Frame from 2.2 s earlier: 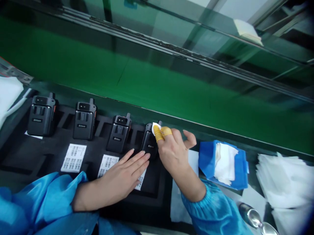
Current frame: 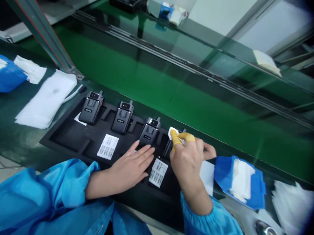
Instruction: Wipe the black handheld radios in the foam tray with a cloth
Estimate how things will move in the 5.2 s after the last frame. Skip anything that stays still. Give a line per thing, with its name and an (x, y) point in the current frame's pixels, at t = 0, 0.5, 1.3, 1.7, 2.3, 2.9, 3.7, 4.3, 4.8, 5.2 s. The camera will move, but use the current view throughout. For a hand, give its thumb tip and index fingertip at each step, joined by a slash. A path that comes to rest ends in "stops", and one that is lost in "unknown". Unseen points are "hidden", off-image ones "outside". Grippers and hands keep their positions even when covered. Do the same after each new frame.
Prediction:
small white wiping cloth: (172, 133) (156, 124) (157, 122) (167, 126) (165, 126) (160, 123) (170, 133) outside (200, 177) (152, 140)
left hand: (149, 171)/(155, 157) (141, 161)/(146, 150) (139, 159)/(146, 149) (140, 160)/(147, 149) (140, 160)/(146, 149) (140, 160)/(146, 150) (140, 160)/(146, 149) (143, 158)/(151, 146) (140, 164)/(146, 151) (141, 165)/(147, 152)
right hand: (180, 145)/(173, 145) (163, 133)/(158, 137) (163, 132)/(157, 136) (171, 135)/(166, 137) (172, 135)/(165, 135) (167, 133)/(161, 134) (177, 146)/(171, 145) outside (261, 234)/(255, 227) (158, 150)/(153, 150)

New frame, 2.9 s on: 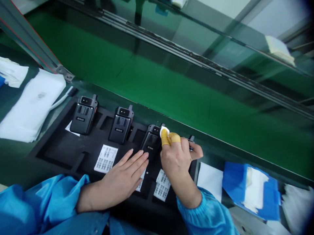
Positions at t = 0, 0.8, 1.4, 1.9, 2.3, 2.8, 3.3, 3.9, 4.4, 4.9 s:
small white wiping cloth: (164, 131) (177, 143) outside (212, 194) (156, 152) (169, 148) (167, 137) (132, 119) (136, 119) (125, 134)
left hand: (143, 177)/(150, 163) (143, 176)/(150, 162) (146, 175)/(155, 159) (143, 181)/(150, 165) (144, 182)/(150, 165) (143, 180)/(151, 165) (144, 180)/(151, 165) (114, 166)/(119, 152) (114, 164)/(120, 151) (115, 165)/(121, 150)
right hand: (173, 144)/(165, 144) (185, 158)/(178, 157) outside outside (163, 164)/(157, 164) (176, 161)/(170, 162) (176, 149)/(168, 150) (139, 129)/(135, 131) (140, 130)/(136, 133) (130, 143)/(126, 144)

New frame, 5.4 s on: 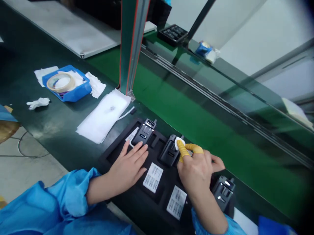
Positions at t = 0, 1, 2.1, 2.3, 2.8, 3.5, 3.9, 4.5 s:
small white wiping cloth: (179, 142) (146, 135) (187, 205) (186, 203) (189, 208) outside (223, 234) outside
black handheld radio: (145, 133) (145, 133) (146, 132) (148, 127) (145, 125) (150, 130) stops
black handheld radio: (171, 151) (171, 151) (171, 151) (171, 151) (171, 151) (171, 151) (172, 147) (173, 142)
left hand: (147, 168)/(151, 155) (142, 160)/(146, 151) (147, 150)/(142, 128) (147, 135)/(144, 131) (136, 127)/(140, 131) (142, 148)/(139, 140) (178, 175)/(169, 148) (173, 150)/(171, 148)
right hand: (186, 157)/(179, 156) (153, 142)/(148, 139) (193, 223)/(188, 216) (190, 222)/(186, 216) (193, 227)/(188, 218) outside outside outside

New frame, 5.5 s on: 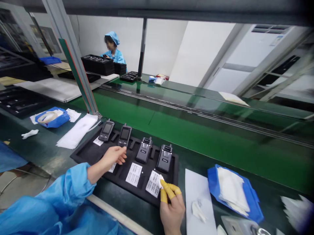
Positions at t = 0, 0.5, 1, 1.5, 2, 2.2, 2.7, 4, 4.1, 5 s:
small white wiping cloth: (161, 180) (162, 181) (162, 182) (167, 182) (169, 184) (179, 190) (183, 188) (204, 182) (203, 181) (204, 188)
black handheld radio: (144, 150) (144, 148) (145, 145) (145, 144) (147, 144) (148, 145) (148, 145) (148, 145) (148, 145) (149, 142)
black handheld radio: (164, 159) (164, 159) (164, 159) (164, 159) (164, 159) (164, 159) (168, 157) (168, 152) (168, 150) (168, 153)
left hand: (126, 147)/(126, 148) (147, 160)/(140, 145) (140, 146)/(146, 151) (138, 148)/(140, 149) (146, 156)/(141, 153) (173, 175)/(163, 162) (174, 173)/(165, 160) (159, 156)/(165, 159) (160, 156)/(165, 160) (146, 155)/(148, 138)
right hand: (164, 191)/(162, 183) (165, 193)/(162, 186) (165, 192)/(163, 185) (171, 193)/(168, 184) (172, 194)/(170, 186) (179, 198)/(182, 191) (184, 196)/(185, 189) (207, 190)/(204, 184) (210, 192)/(205, 185) (209, 227)/(200, 217)

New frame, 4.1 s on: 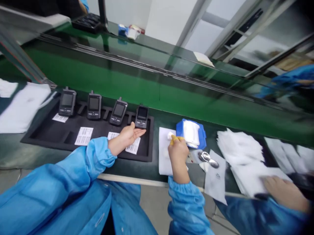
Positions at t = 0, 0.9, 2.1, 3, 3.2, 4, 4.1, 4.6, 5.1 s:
small white wiping cloth: (170, 136) (170, 143) stops
small white wiping cloth: hidden (168, 154) (140, 113) (138, 121) (143, 112) (136, 131) (132, 120) (116, 121) (120, 120)
left hand: (134, 124)/(139, 126) (120, 126)/(119, 107) (145, 155)/(146, 140) (143, 151)/(140, 137) (144, 150)/(141, 136) (118, 145)/(119, 135) stops
right hand: (174, 142)/(172, 138) (173, 164)/(167, 160) (146, 116)/(141, 117) (143, 126)/(138, 124) (146, 115)/(143, 116) (143, 133)/(137, 134) (138, 125)/(131, 124) (118, 121)/(113, 120) (125, 120)/(120, 119)

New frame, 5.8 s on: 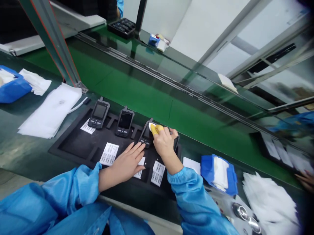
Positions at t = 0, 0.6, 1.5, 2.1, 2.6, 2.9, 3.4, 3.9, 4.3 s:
small white wiping cloth: (152, 126) (145, 134) (143, 142) (127, 129) (120, 130) (128, 117) (124, 117) (129, 125) (109, 119)
left hand: (145, 166)/(144, 154) (143, 167)/(142, 155) (136, 168)/(137, 156) (125, 162)/(123, 146) (125, 162)/(123, 146) (125, 161)/(122, 147) (124, 162)/(122, 147) (105, 158)/(108, 151) (96, 149)/(96, 137)
right hand: (157, 132)/(152, 130) (150, 139)/(146, 138) (151, 145)/(145, 144) (133, 133)/(127, 132) (125, 132)/(120, 130) (135, 121)/(129, 121) (130, 123)/(125, 121) (135, 134)/(128, 132) (119, 124)/(111, 123)

